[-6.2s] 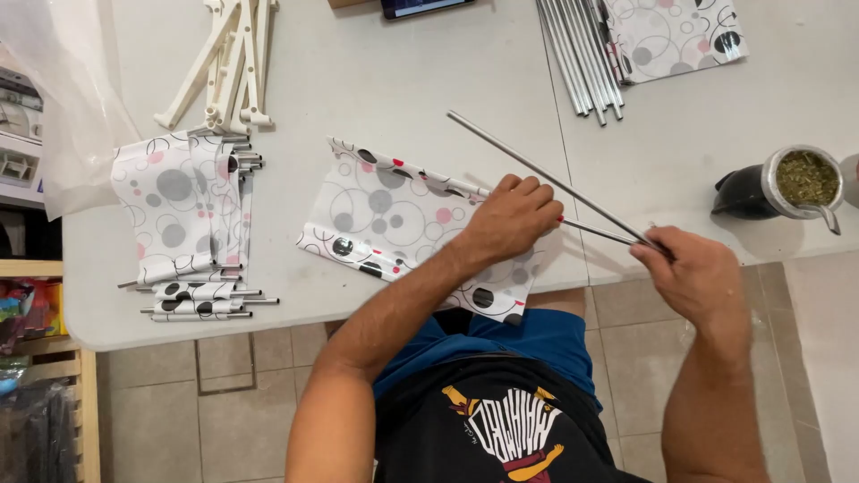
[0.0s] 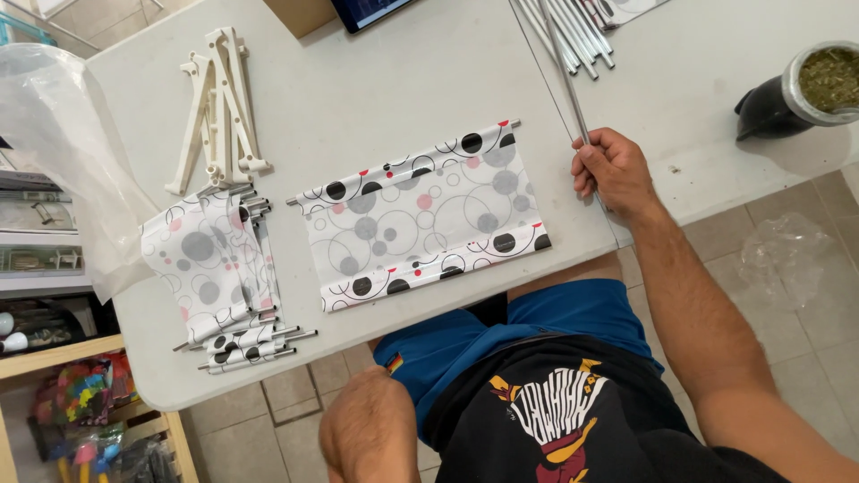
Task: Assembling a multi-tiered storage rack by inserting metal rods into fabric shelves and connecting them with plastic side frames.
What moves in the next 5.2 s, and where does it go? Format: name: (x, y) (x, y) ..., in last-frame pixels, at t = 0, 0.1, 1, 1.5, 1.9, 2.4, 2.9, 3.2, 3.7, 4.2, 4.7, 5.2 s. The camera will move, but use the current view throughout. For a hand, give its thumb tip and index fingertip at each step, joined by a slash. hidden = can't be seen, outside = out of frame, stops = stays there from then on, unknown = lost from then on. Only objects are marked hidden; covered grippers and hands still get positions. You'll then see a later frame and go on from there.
circle-patterned fabric shelf: (423, 219) (423, 219) (409, 219) (407, 218) (408, 218) (388, 217) (389, 220) (390, 218) (415, 206) (425, 198) (426, 212) (421, 214)
metal rod: (569, 89) (574, 91) (561, 84) (560, 86) (562, 85) (567, 184) (628, 210) (645, 209) (647, 227) (460, 241) (438, 252) (438, 246)
right hand: (584, 146)/(575, 148) (584, 146)/(575, 148) (577, 145)/(566, 141) (578, 147)/(567, 143) (579, 146)/(569, 139) (654, 191)/(654, 190) (732, 203)/(737, 200) (755, 203)/(764, 195) (738, 207)/(742, 204) (580, 223)/(574, 211) (537, 200)/(546, 188) (520, 206)/(531, 181)

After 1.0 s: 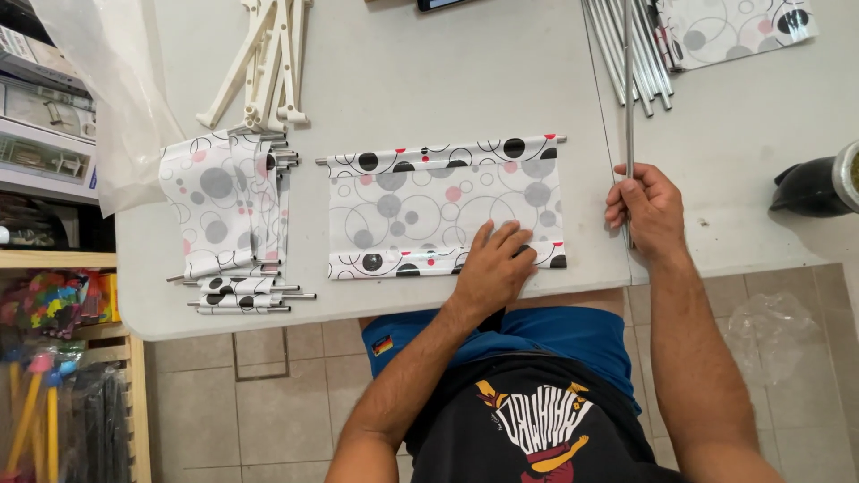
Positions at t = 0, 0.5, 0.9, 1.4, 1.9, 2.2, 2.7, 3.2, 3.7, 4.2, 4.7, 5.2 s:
circle-patterned fabric shelf: (444, 209) (444, 207) (444, 208) (429, 202) (430, 205) (430, 204) (456, 198) (467, 192) (464, 206) (458, 207) (451, 208) (450, 207)
metal rod: (629, 114) (627, 116) (629, 116) (610, 212) (660, 251) (676, 254) (675, 272) (488, 242) (464, 247) (467, 242) (451, 233) (451, 233)
left hand: (538, 267)/(533, 256) (538, 261)/(527, 259) (539, 261)/(528, 260) (505, 238)/(504, 240) (503, 239)/(503, 238) (508, 242)/(506, 243) (541, 264)/(534, 262) (553, 254)/(550, 243) (509, 240)/(513, 237) (497, 232)/(496, 217) (304, 105)/(283, 95) (291, 112)/(291, 118)
right hand: (628, 176)/(617, 171) (627, 179)/(616, 172) (628, 178)/(619, 169) (693, 239)/(692, 238) (762, 268)/(767, 266) (783, 273)/(793, 267) (766, 273)/(770, 271) (611, 253)/(607, 240) (575, 220)/(586, 211) (558, 222)/(574, 200) (564, 223)/(560, 204) (565, 220)/(564, 203)

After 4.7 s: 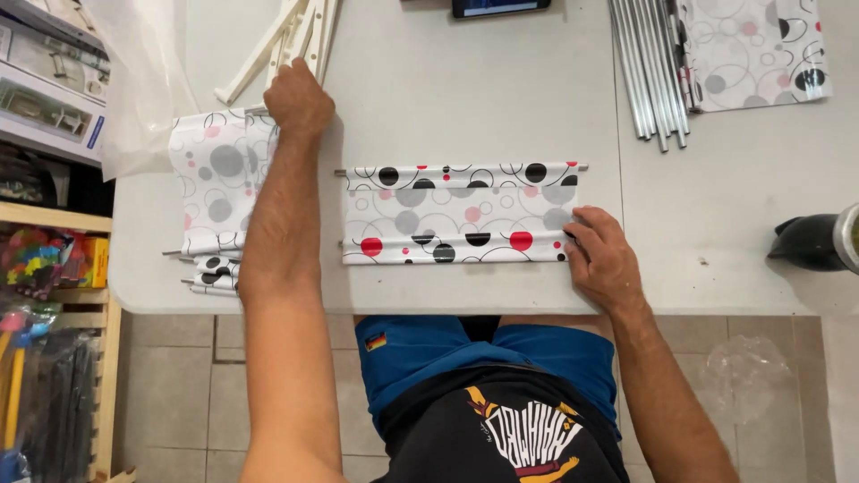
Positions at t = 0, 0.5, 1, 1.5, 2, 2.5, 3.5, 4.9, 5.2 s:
circle-patterned fabric shelf: (459, 213) (458, 213) (457, 217) (459, 213) (454, 213) (455, 221) (454, 222) (435, 139) (432, 209)
metal rod: (462, 170) (462, 170) (462, 170) (462, 170) (462, 170) (462, 170) (462, 170) (430, 184) (434, 262)
metal rod: (456, 239) (456, 238) (455, 245) (466, 239) (461, 266) (462, 280) (460, 281) (441, 93) (434, 155)
white plastic side frame: hidden (313, 57) (586, 212) (689, 189) (738, 171) (632, 214) (619, 220) (658, 216) (634, 217)
white plastic side frame: hidden (326, 57) (602, 187) (663, 187) (687, 201) stops
left hand: (322, 93)/(302, 80) (311, 99)/(310, 104) (539, 290)/(534, 269) (472, 257)/(474, 235) (448, 263)/(458, 263) (469, 284)/(466, 273) (470, 288)/(466, 273) (485, 169)/(510, 162) (488, 251)/(495, 253)
right hand: (569, 242)/(567, 223) (570, 240)/(571, 223) (547, 262)/(560, 212) (680, 224)/(694, 223) (705, 203)/(713, 204) (634, 217)/(622, 212) (630, 218)/(609, 213) (657, 221)/(669, 200) (647, 213)/(629, 198)

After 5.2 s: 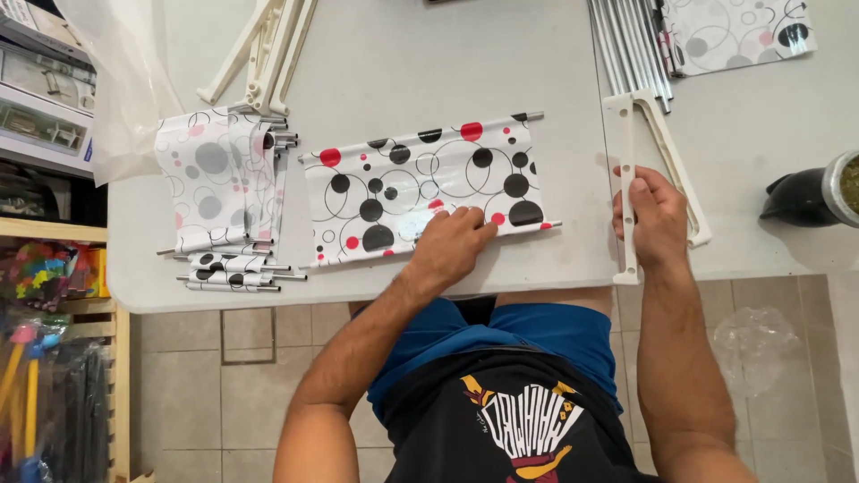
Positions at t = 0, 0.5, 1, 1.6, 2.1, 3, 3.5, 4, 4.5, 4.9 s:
white plastic side frame: (627, 188) (589, 174) (589, 172) (583, 186) (566, 196) (552, 176) (555, 174) (557, 177) stops
left hand: (483, 232)/(489, 233) (511, 142)/(513, 126) (509, 130)/(513, 123) (511, 131)/(517, 130) (510, 129)/(519, 130) (547, 242)/(546, 228) (537, 235)/(534, 240) (530, 243)/(539, 235) (533, 242)/(533, 238) (534, 234)/(535, 233)
right hand: (640, 183)/(621, 169) (588, 148)/(578, 126) (585, 144)/(596, 94) (569, 152)/(559, 110) (560, 161)/(556, 116) (541, 177)/(561, 124) (555, 217)/(568, 184) (558, 210)/(559, 176) (549, 221)/(558, 174) (550, 237)/(562, 179)

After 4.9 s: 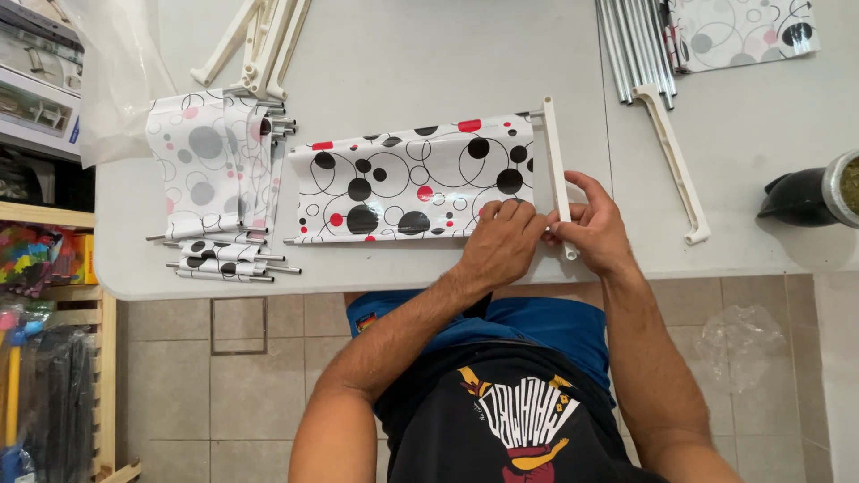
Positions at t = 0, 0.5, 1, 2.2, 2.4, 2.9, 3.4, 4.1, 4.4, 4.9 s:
circle-patterned fabric shelf: (413, 182) (414, 183) (417, 180) (395, 168) (410, 174) (463, 135) (457, 98) (493, 106) stops
metal rod: (419, 235) (421, 237) (430, 230) (405, 229) (414, 232) (449, 211) (325, 124) (372, 108) (371, 111) (378, 108)
metal rod: (416, 131) (417, 132) (421, 135) (394, 121) (403, 127) (484, 55) (630, 98) (618, 107) (621, 113) (627, 113)
white plastic side frame: (558, 177) (559, 179) (572, 172) (564, 148) (564, 139) (627, 135) (483, 219) stops
left hand: (536, 229)/(537, 228) (535, 226)/(536, 223) (542, 224)/(541, 221) (560, 223)/(555, 215) (559, 224)/(557, 217) (549, 268)/(554, 260) (401, 182)/(396, 175) (411, 196)/(413, 189) stops
right hand: (552, 233)/(565, 175) (552, 232)/(567, 178) (572, 205)/(579, 168) (571, 181)/(573, 144) (570, 188)/(575, 149) (602, 202)/(621, 151) (578, 226)/(617, 171) (549, 200)/(555, 195) stops

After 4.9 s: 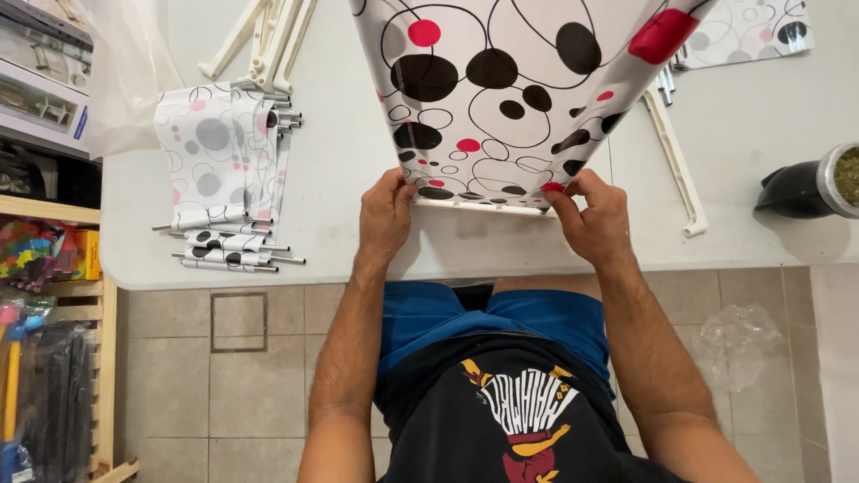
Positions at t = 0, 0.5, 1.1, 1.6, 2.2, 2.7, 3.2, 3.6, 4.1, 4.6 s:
circle-patterned fabric shelf: (499, 97) (527, 95) (477, 175) (474, 171) (466, 179) (463, 174) (464, 175) (455, 173) (448, 170) (443, 166)
metal rod: (383, 97) (428, 67) (483, 113) (479, 114) (477, 118) (474, 110) (472, 109) (463, 105) (458, 105) (455, 103)
metal rod: (627, 94) (636, 97) (483, 228) (481, 230) (481, 230) (474, 232) (474, 233) (470, 231) (460, 222) (452, 222)
white plastic side frame: (481, 207) (450, 221) (392, 195) (347, 174) (347, 174) (335, 180) (333, 176) (322, 177) (330, 171) (322, 161)
white plastic side frame: (675, 158) (675, 158) (675, 158) (680, 123) (672, 161) (630, 172) (638, 169) (630, 164) (606, 159) (598, 164)
left hand: (412, 181)/(415, 177) (400, 142)/(405, 134) (392, 111)/(408, 110) (521, 120)/(532, 119) (552, 119)/(554, 118) (565, 100)/(549, 109) (560, 102)/(551, 112) (552, 94)/(549, 109) (551, 105)/(557, 101) (576, 213)/(572, 215)
right hand: (549, 191)/(556, 187) (525, 207)/(536, 193) (629, 194)/(636, 182) (689, 149)/(687, 151) (669, 141)/(674, 112) (618, 150)/(616, 106) (625, 142)/(628, 97) (617, 141)/(623, 90) (586, 140)/(602, 95) (588, 174)/(609, 139)

